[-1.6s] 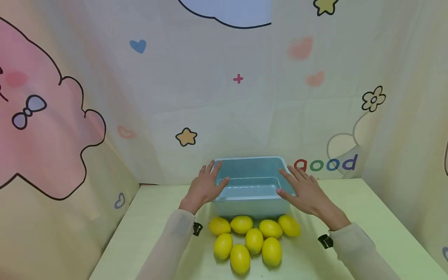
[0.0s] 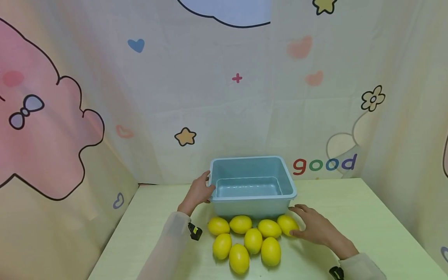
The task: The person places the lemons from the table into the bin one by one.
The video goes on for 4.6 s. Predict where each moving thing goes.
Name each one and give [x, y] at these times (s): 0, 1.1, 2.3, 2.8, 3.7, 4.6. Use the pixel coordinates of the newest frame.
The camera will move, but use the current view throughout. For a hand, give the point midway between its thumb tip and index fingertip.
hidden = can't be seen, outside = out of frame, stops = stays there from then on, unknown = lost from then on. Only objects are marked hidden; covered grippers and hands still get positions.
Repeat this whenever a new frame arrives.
yellow lemon: [288, 226] [287, 227] [292, 228] [293, 227] [288, 217] [280, 189]
right hand: [287, 215] [280, 223] [283, 224] [283, 223] [278, 213] [271, 187]

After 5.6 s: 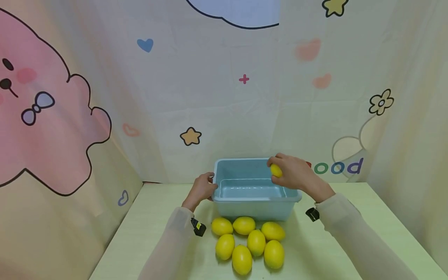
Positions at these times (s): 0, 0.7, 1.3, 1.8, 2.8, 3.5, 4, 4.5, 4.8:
yellow lemon: [277, 170] [265, 162] [263, 161] [261, 160] [268, 170] [241, 195] stops
right hand: [270, 171] [261, 164] [258, 163] [258, 163] [258, 167] [257, 162] [257, 160] [257, 162] [258, 168]

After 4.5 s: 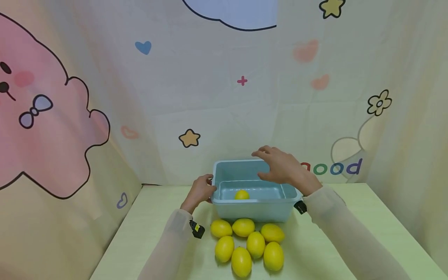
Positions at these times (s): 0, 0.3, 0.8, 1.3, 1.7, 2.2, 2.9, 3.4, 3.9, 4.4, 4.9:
right hand: [255, 164] [256, 170] [259, 182] [263, 196] [263, 209] [265, 220] [270, 229] [269, 232] [271, 233] stops

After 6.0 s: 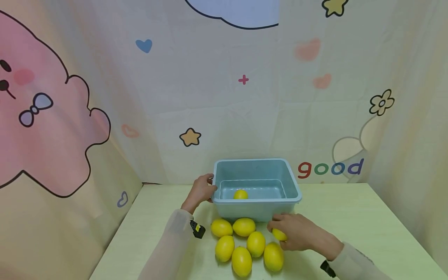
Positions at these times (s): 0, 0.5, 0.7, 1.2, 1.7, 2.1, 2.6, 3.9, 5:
yellow lemon: [280, 233] [278, 222] [279, 217] [280, 201] [276, 186] [270, 175] [264, 167] [251, 159] [255, 167]
right hand: [274, 232] [271, 220] [272, 215] [272, 200] [268, 187] [263, 177] [259, 169] [249, 162] [253, 170]

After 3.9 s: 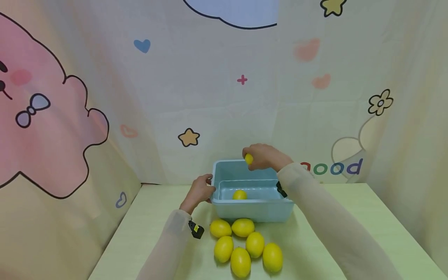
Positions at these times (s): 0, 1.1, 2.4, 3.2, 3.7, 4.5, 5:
yellow lemon: [250, 159] [254, 168] [239, 190] stops
right hand: [248, 162] [251, 170] [251, 166] [254, 177] [259, 189] [261, 216] [262, 234]

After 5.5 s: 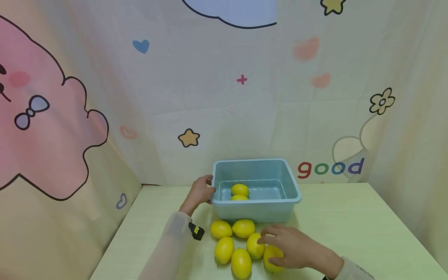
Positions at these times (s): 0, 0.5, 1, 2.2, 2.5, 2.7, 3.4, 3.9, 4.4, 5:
yellow lemon: [274, 259] [274, 259] [273, 260] [275, 269] [275, 270] [276, 269] [277, 252] [277, 235] [275, 218] [273, 203]
right hand: [262, 246] [264, 253] [263, 254] [263, 268] [264, 269] [265, 268] [269, 250] [269, 235] [267, 219] [264, 205]

